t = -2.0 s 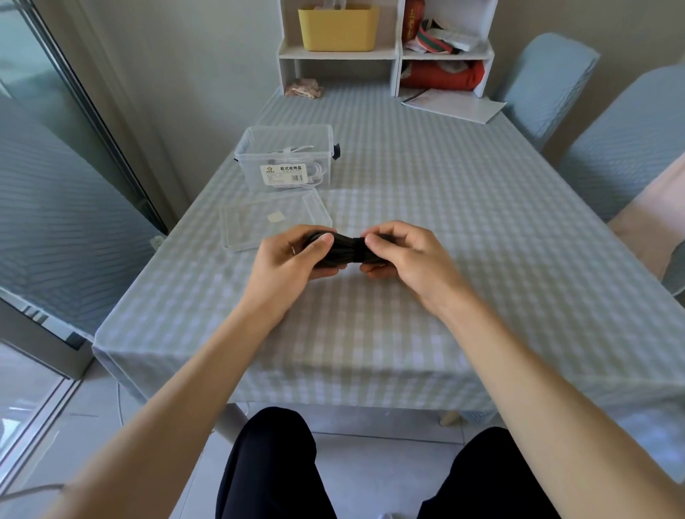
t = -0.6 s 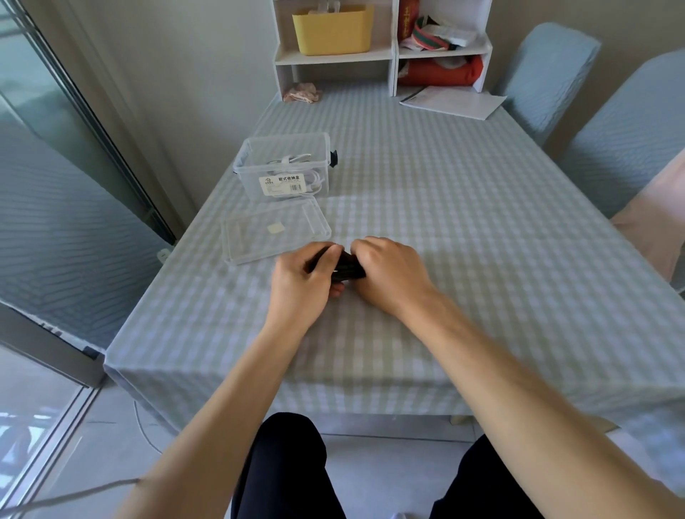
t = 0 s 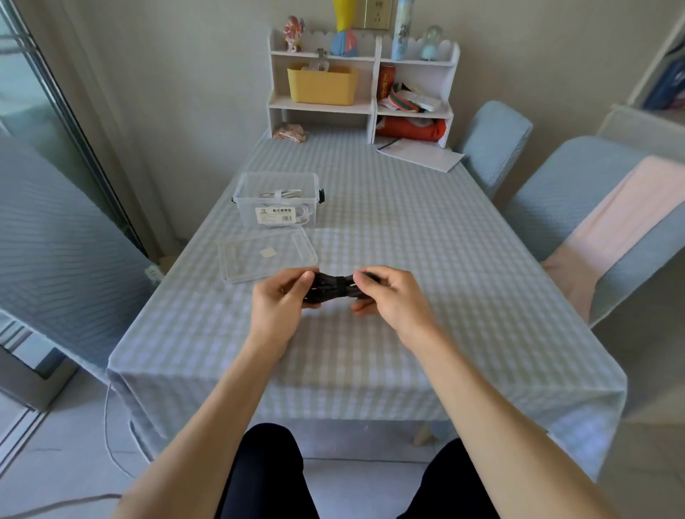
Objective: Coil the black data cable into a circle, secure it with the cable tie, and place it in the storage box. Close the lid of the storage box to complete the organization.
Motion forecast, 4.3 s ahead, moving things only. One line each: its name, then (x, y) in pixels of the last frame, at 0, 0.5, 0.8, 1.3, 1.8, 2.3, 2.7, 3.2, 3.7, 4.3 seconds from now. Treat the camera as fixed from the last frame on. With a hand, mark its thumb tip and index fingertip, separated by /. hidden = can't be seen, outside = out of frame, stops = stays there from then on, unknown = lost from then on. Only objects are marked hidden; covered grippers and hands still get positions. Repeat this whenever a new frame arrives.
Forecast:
coiled black data cable: (334, 287) (300, 275) (294, 263) (304, 243) (299, 211) (286, 181) (286, 199) (306, 200) (335, 234) (335, 234)
clear storage box with black latches: (278, 202) (278, 202) (278, 202) (278, 202) (278, 202) (278, 202) (278, 202) (298, 207) stops
left hand: (308, 276)/(317, 272) (272, 271)/(282, 264) (275, 238)/(277, 262) (284, 227)/(293, 254) (279, 206)/(286, 200) (265, 179)/(273, 176) (297, 190)/(280, 197) (298, 185)/(294, 196) (265, 192)/(271, 194) (234, 244)/(234, 233)
right hand: (355, 276)/(351, 277) (319, 265)/(314, 263) (310, 241)/(306, 254) (317, 207)/(332, 233) (325, 199)/(322, 206) (313, 201)/(306, 192) (318, 203)/(310, 203) (337, 210)/(327, 208) (330, 215)/(327, 211) (300, 280)/(299, 254)

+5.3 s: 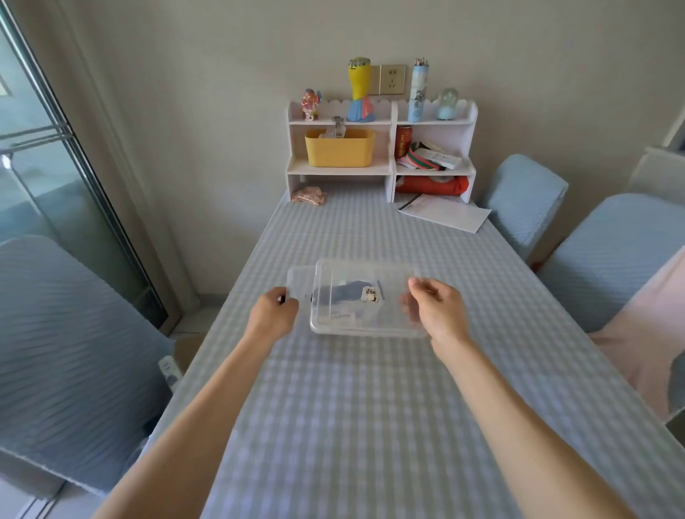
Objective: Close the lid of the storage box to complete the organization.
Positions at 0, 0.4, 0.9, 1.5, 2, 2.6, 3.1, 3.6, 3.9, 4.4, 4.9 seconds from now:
coiled black data cable: (342, 292) (342, 292) (342, 292) (342, 292) (342, 292) (342, 292) (342, 292) (342, 292) (342, 292) (416, 320) (491, 300)
clear plastic box lid: (369, 297) (352, 305) (352, 313) (351, 316) (355, 316) (356, 314) (352, 314) (350, 315) (351, 315) (413, 309) (486, 290)
clear storage box with black latches: (336, 300) (350, 337) (351, 336) (351, 339) (351, 338) (351, 338) (351, 338) (351, 338) (351, 338) (412, 331) (481, 310)
left hand: (289, 304)/(299, 301) (286, 308)/(303, 316) (306, 316)/(313, 318) (303, 320)/(301, 326) (357, 314)/(359, 297) (358, 311)/(361, 294) (326, 309)/(322, 293) (303, 326)/(310, 335) (307, 327)/(310, 318) (382, 333)/(364, 306) (460, 311)/(449, 301)
right hand: (411, 281)/(405, 290) (391, 281)/(391, 296) (392, 294)/(400, 293) (392, 298)/(399, 310) (386, 315)/(390, 329) (399, 324)/(399, 317) (393, 316)/(398, 320) (354, 323)/(357, 318) (350, 326)/(358, 312) (446, 322)/(461, 298) (521, 303)/(533, 288)

